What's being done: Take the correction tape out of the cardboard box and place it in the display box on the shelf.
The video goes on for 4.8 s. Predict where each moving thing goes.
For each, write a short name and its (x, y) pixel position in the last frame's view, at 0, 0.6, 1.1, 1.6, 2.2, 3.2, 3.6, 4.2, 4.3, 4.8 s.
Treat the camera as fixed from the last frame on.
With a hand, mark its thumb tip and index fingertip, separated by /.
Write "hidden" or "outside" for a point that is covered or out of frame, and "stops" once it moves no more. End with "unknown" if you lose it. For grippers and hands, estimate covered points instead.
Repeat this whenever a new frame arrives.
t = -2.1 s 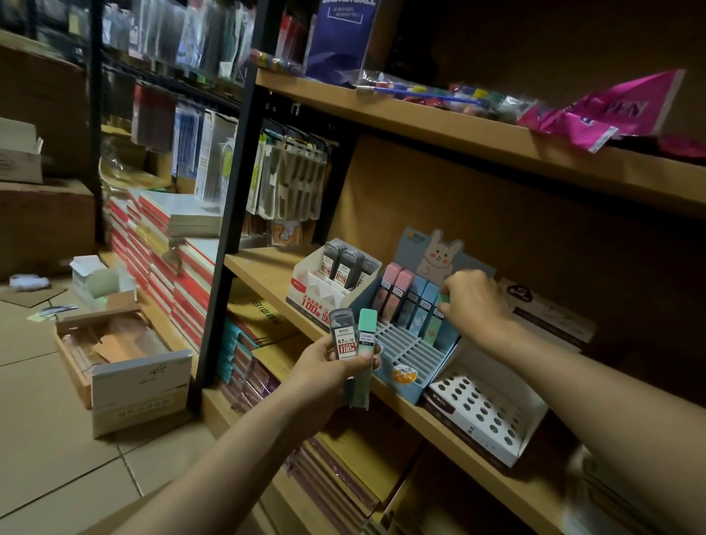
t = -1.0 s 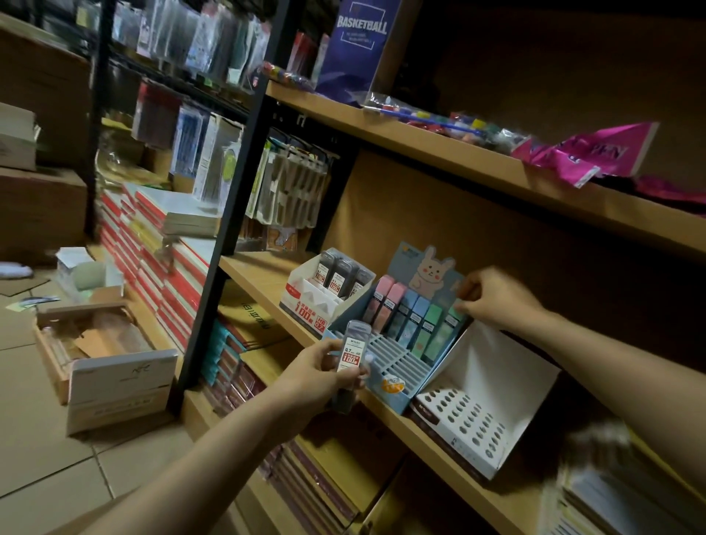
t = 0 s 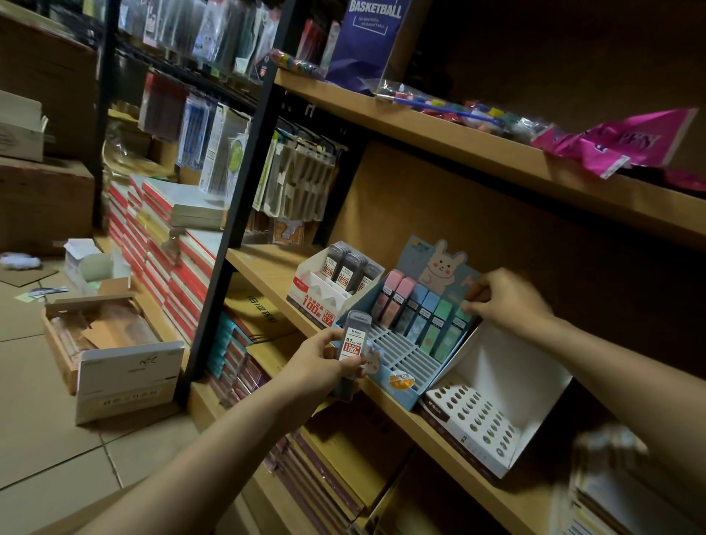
black case with white label: (353, 349) (352, 351) (354, 334) (380, 250) (359, 281) hidden hidden hidden hidden hidden
left hand: (360, 358)/(361, 337) (360, 361)/(361, 339) (355, 345)/(356, 321) (345, 316)/(335, 277) (347, 329)/(346, 285) outside outside outside outside outside
right hand: (460, 307)/(468, 297) (458, 310)/(461, 310) (402, 299)/(398, 287) (391, 225)/(397, 215) (363, 263)/(368, 258) outside outside outside outside outside

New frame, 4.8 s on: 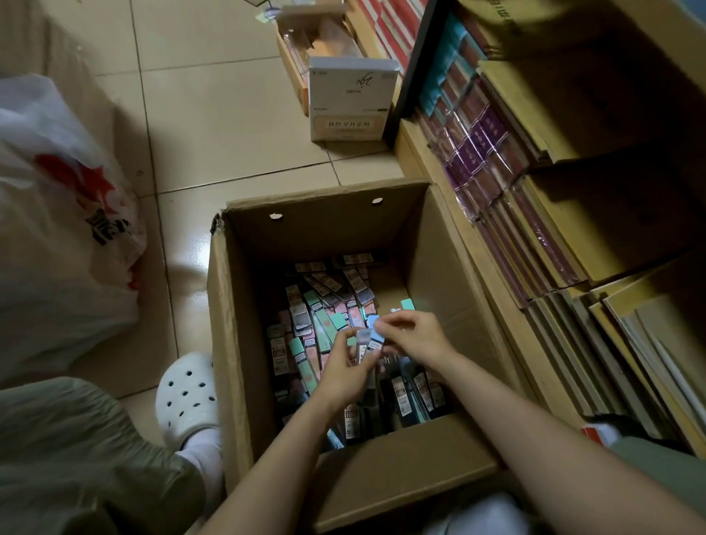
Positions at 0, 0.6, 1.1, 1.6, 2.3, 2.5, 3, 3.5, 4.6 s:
black case with white label: (362, 351) (330, 340) (409, 215) (657, 35) outside outside outside outside outside
blue slim case: (375, 340) (345, 334) (424, 225) (669, 47) outside outside outside outside outside
blue slim case: (378, 340) (379, 338) (448, 248) outside outside outside outside outside outside
left hand: (376, 346)/(368, 331) (345, 336)/(333, 325) (425, 238)/(414, 214) outside/(687, 15) outside outside outside outside outside
right hand: (375, 326)/(377, 323) (369, 334)/(382, 315) (443, 231)/(466, 194) outside outside outside outside outside outside

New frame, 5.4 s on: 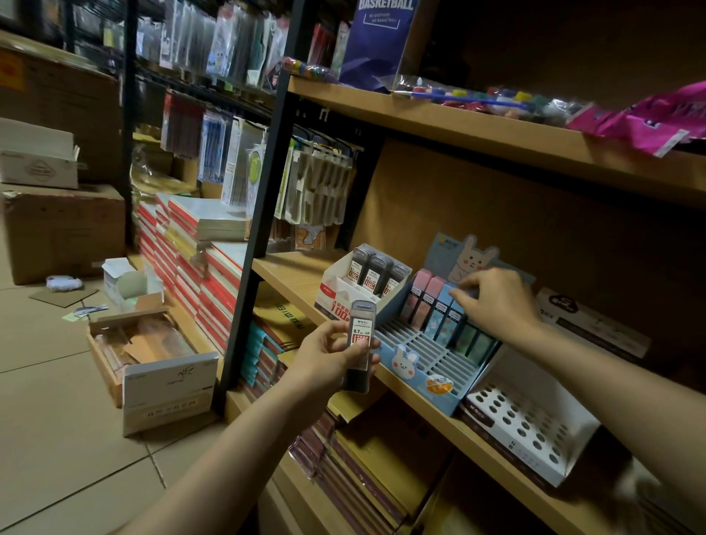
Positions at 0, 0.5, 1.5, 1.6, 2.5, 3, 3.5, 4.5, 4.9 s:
black case with white label: (360, 342) (386, 283) (388, 287) (389, 287) hidden hidden hidden hidden hidden
left hand: (364, 342)/(364, 326) (369, 319)/(356, 288) (380, 344)/(372, 291) (378, 349)/(373, 293) outside outside outside outside outside
right hand: (452, 286)/(459, 280) (395, 255)/(396, 241) (391, 270)/(394, 261) (391, 267)/(393, 262) outside outside outside outside outside

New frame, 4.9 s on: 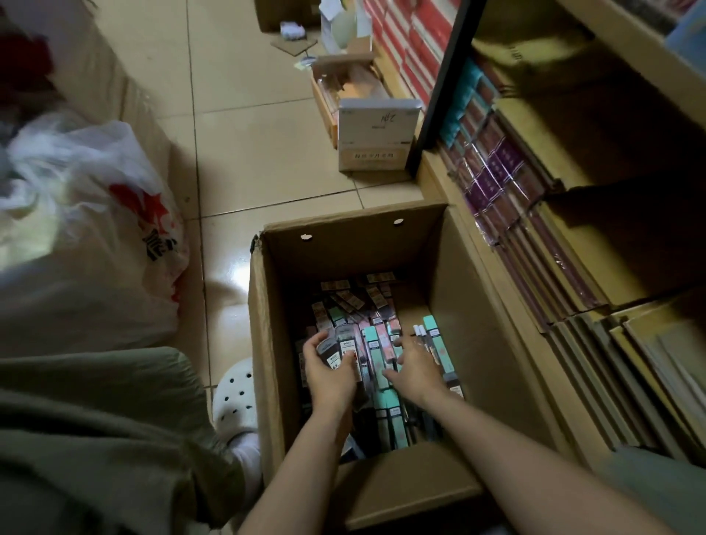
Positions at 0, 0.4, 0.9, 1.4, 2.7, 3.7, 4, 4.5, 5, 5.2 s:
black case with white label: (332, 356) (334, 365) (341, 344) (479, 198) outside outside outside outside outside outside
black case with white label: (349, 353) (351, 361) (359, 341) (515, 190) outside outside outside outside outside outside
green slim case: (377, 359) (376, 354) (398, 354) (659, 232) outside hidden hidden hidden hidden hidden
left hand: (349, 350)/(328, 328) (348, 355)/(332, 342) (358, 340)/(345, 325) (522, 192)/(538, 153) outside outside outside outside outside outside
right hand: (381, 368)/(392, 339) (371, 358)/(384, 334) (380, 363)/(398, 316) (561, 224)/(601, 164) outside outside outside outside outside outside

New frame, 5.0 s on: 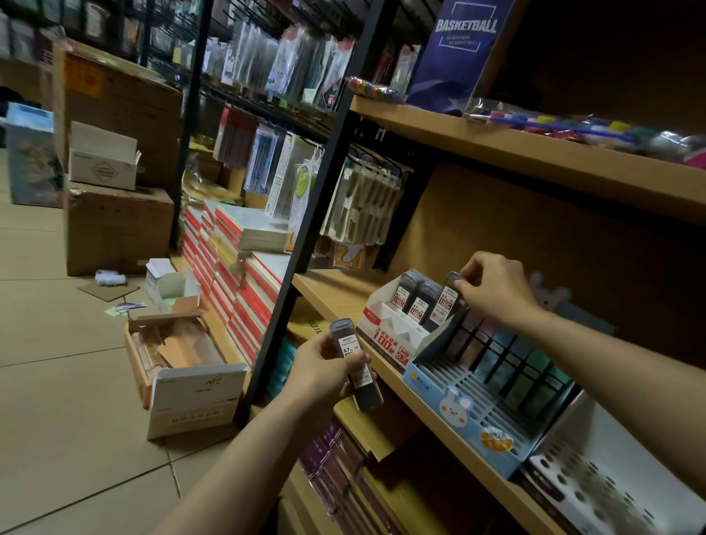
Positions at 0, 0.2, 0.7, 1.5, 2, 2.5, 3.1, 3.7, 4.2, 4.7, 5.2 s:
black case with white label: (355, 363) (345, 350) (342, 357) (368, 351) (424, 274) (400, 295) (406, 295) stops
black case with white label: (445, 304) (434, 293) (441, 300) (438, 312) (436, 320) (436, 320) hidden hidden hidden hidden hidden
left hand: (362, 354)/(357, 333) (351, 339)/(346, 320) (348, 346)/(343, 327) (373, 339)/(374, 318) (429, 347)/(423, 302) (416, 360)/(418, 322) (386, 403)/(386, 361) outside outside outside outside
right hand: (457, 280)/(460, 278) (448, 268)/(451, 265) (452, 273)/(455, 270) (388, 316)/(387, 301) (441, 255)/(444, 252) (402, 281)/(409, 273) (417, 331)/(412, 321) outside outside outside outside

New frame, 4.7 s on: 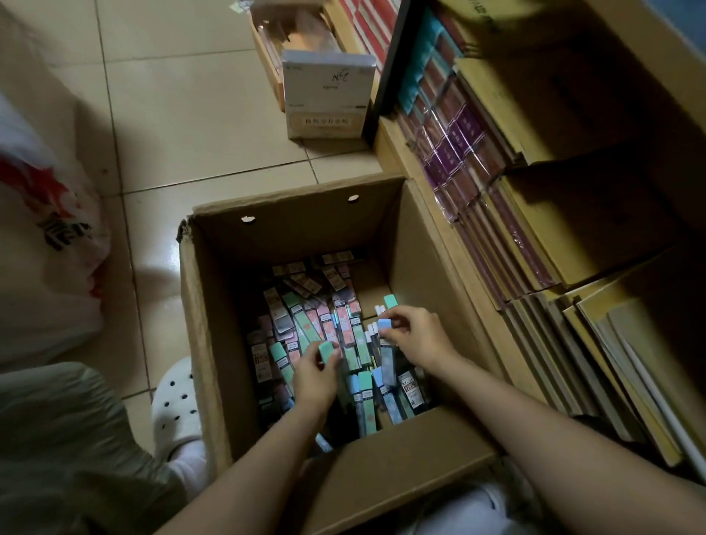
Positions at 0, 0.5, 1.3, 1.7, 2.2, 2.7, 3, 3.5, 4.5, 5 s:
green slim case: (333, 370) (341, 363) (338, 300) (398, 182) outside outside outside outside outside outside
blue slim case: (387, 351) (355, 359) (348, 305) (427, 165) outside outside outside outside outside outside
black case with white label: (410, 388) (410, 388) (385, 309) (514, 187) hidden outside outside outside outside outside
left hand: (337, 348)/(336, 344) (359, 360)/(354, 343) (354, 301)/(342, 265) (442, 166)/(481, 104) outside outside outside outside outside outside
right hand: (380, 330)/(380, 316) (372, 338)/(369, 332) (384, 295)/(383, 272) (515, 156)/(541, 107) unknown

